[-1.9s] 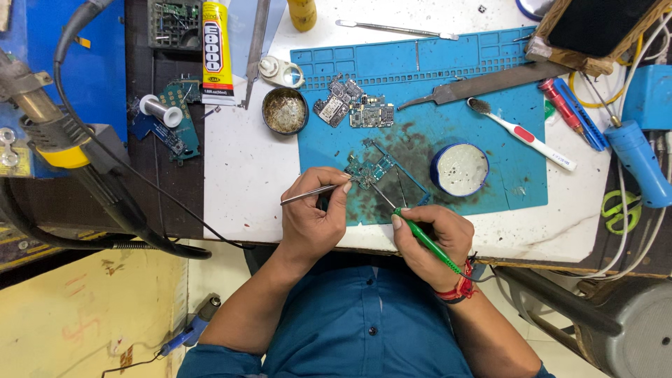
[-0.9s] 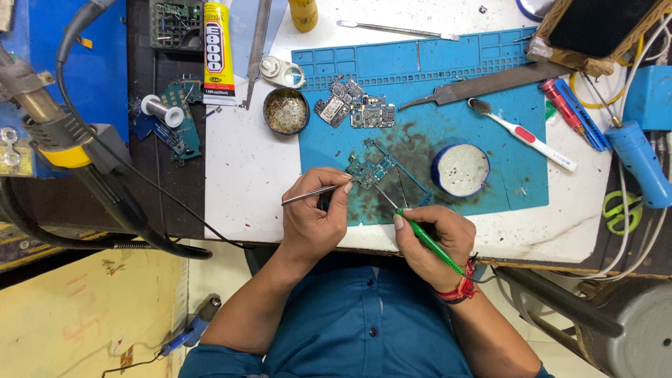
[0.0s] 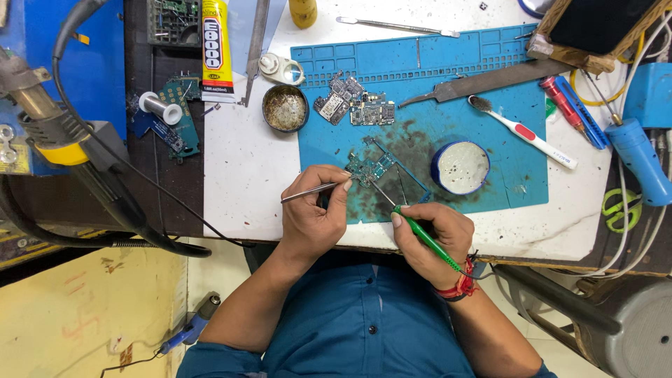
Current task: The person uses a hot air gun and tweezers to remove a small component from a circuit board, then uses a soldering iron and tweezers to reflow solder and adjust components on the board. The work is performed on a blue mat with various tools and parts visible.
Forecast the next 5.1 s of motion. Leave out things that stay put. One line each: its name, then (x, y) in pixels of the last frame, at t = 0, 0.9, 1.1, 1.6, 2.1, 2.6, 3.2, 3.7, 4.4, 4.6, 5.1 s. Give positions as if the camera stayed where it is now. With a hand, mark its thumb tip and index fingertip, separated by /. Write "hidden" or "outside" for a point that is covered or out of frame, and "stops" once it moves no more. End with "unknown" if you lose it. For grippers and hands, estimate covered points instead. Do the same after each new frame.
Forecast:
metal tweezers: (316, 190) (317, 190) (316, 190) (311, 191) (308, 191) (314, 192) (372, 163) (380, 167) (328, 227) (344, 248) (335, 242)
green soldering iron: (421, 231) (421, 231) (420, 231) (433, 234) (424, 238) (465, 195) (493, 217) (498, 209) (493, 221) (487, 222) (460, 233)
left hand: (347, 181)/(344, 178) (348, 181)/(344, 179) (347, 181)/(343, 179) (343, 185)/(339, 181) (339, 186)/(333, 180) (348, 189)/(341, 181) (399, 162)/(392, 154) (405, 158)/(402, 155) (356, 211)/(359, 209) (351, 239)/(360, 233) (349, 234)/(355, 229)
right hand: (399, 213)/(406, 209) (398, 214)/(406, 209) (398, 215)/(405, 209) (412, 217)/(415, 202) (387, 239)/(422, 206) (430, 190)/(472, 160) (445, 205)/(494, 185) (451, 205)/(494, 185) (455, 212)/(484, 200) (450, 213)/(477, 202) (442, 223)/(451, 203)

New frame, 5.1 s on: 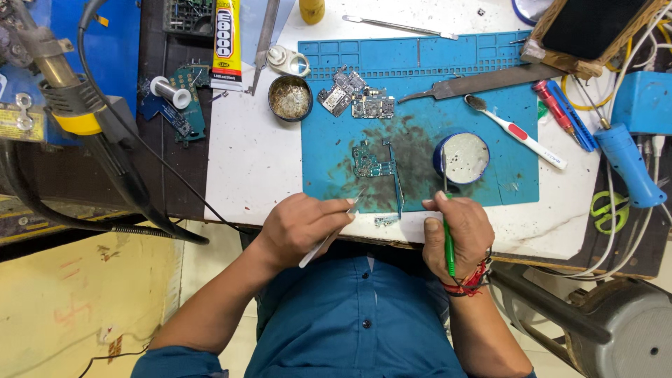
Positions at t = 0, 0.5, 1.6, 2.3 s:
metal tweezers: (329, 231) (327, 229) (317, 215) (317, 211)
green soldering iron: (447, 223) (440, 220) (437, 228) (414, 248)
left hand: (342, 224)/(348, 218) (345, 221)/(346, 218) (341, 210)/(342, 208) (341, 209)/(341, 205)
right hand: (431, 213)/(439, 194) (421, 214)/(432, 195) (417, 221)/(425, 200) (400, 235)/(408, 235)

